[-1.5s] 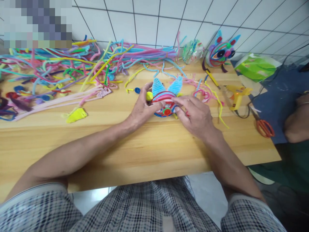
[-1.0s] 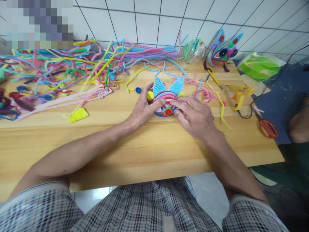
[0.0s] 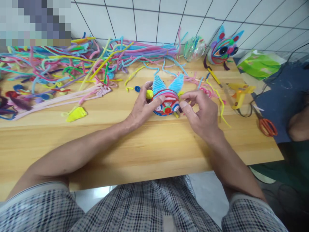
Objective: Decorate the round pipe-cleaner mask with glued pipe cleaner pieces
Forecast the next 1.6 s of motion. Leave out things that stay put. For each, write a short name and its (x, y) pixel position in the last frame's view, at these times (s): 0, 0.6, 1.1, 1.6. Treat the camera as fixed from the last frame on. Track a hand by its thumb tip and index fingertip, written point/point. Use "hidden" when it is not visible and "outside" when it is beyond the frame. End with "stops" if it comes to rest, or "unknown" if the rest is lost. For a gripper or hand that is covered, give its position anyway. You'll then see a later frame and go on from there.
left hand: (165, 97)/(156, 84) (163, 98)/(153, 84) (161, 96)/(153, 83) (152, 96)/(149, 84)
right hand: (178, 102)/(177, 99) (171, 108)/(163, 100) (196, 85)/(191, 87) (216, 99)/(213, 115)

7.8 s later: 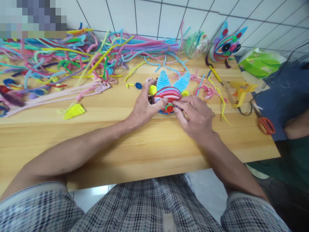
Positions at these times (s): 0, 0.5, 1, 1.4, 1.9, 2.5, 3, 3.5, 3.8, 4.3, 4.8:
small red pipe cleaner piece: (170, 101) (171, 101) (171, 102) (172, 101) (172, 101) (174, 101) (173, 101) (174, 101) (174, 101) (174, 108) (177, 121)
right hand: (176, 107)/(169, 104) (177, 106)/(171, 103) (176, 105)/(172, 104) (178, 104)/(173, 103) (179, 103)/(174, 105) (181, 103)/(176, 103) (178, 103)/(175, 103) (178, 104)/(175, 102) (178, 104)/(176, 106) (173, 113)/(174, 110) (174, 121)/(177, 122)

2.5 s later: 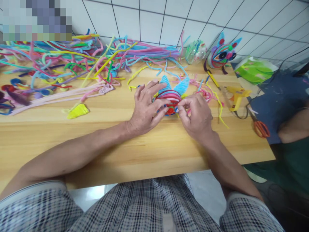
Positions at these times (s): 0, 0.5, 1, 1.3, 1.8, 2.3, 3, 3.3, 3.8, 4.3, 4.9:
small red pipe cleaner piece: (174, 104) (174, 103) (174, 103) (174, 104) (174, 110) (177, 122) (177, 122) (177, 126) (178, 132) (177, 128) (177, 136)
left hand: (168, 111)/(167, 103) (166, 109)/(168, 103) (165, 108)/(168, 102) (166, 109)/(169, 101) (172, 111)/(171, 110) (178, 125)/(176, 124) (180, 135)/(178, 123) (177, 130)/(175, 127) (178, 134)/(176, 134) (178, 131)/(172, 128) (175, 135)/(170, 138)
right hand: (181, 106)/(176, 106) (178, 106)/(175, 105) (178, 107)/(176, 104) (178, 106)/(176, 108) (173, 115)/(174, 112) (175, 122)/(177, 124) (175, 126)/(179, 123) (173, 126)/(176, 126) (177, 133)/(178, 134) (178, 129)/(178, 130) (177, 137)/(176, 136)

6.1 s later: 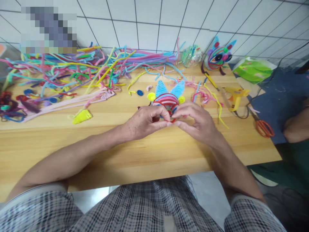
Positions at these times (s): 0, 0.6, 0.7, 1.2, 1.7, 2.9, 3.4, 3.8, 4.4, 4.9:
small red pipe cleaner piece: (172, 121) (167, 106) stops
left hand: (171, 123)/(165, 125) (159, 104)/(159, 104) (159, 108)/(162, 108) (163, 117)/(168, 110) (163, 118)/(167, 109) (161, 116)/(168, 109) (162, 116)/(169, 110) (161, 117)/(168, 110) (161, 118)/(168, 109) (160, 109)/(162, 110)
right hand: (171, 122)/(170, 121) (173, 106)/(169, 108) (173, 106)/(169, 109) (173, 107)/(168, 108) (172, 106)/(169, 106) (173, 107)/(174, 108) (176, 103)/(179, 104) (172, 107)/(174, 106) (173, 107)/(173, 106) (173, 110)/(170, 109)

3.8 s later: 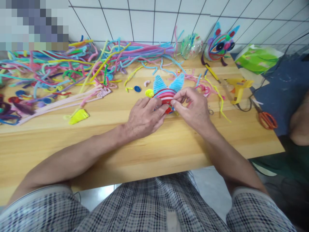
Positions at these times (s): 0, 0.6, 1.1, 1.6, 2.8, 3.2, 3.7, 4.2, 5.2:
small red pipe cleaner piece: (168, 103) (168, 103) (167, 103) (167, 103) (174, 122) (180, 132) (174, 132) (169, 132) (169, 132)
yellow hot glue gun: (239, 85) (239, 85) (239, 85) (239, 85) (239, 85) (239, 85) (239, 85) (230, 89) (175, 108)
left hand: (160, 114)/(167, 106) (161, 114)/(168, 105) (158, 105)/(161, 106) (160, 105)/(162, 105) (179, 127)/(170, 130) (179, 136)/(174, 140) (169, 130)/(165, 133) (159, 115)/(140, 86) (168, 114)/(159, 87)
right hand: (171, 102)/(174, 101) (172, 102)/(173, 101) (173, 105)/(170, 104) (176, 100)/(175, 104) (173, 124)/(177, 123) (183, 131)/(183, 130) (232, 98)/(242, 92) unknown

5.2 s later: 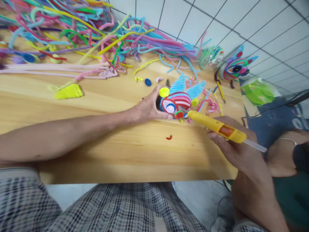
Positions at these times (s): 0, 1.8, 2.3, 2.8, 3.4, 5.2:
right hand: (206, 131)/(208, 132) (209, 127)/(203, 124) (210, 127)/(203, 124) (211, 126)/(203, 125) (209, 126)/(205, 125) (213, 127)/(205, 123)

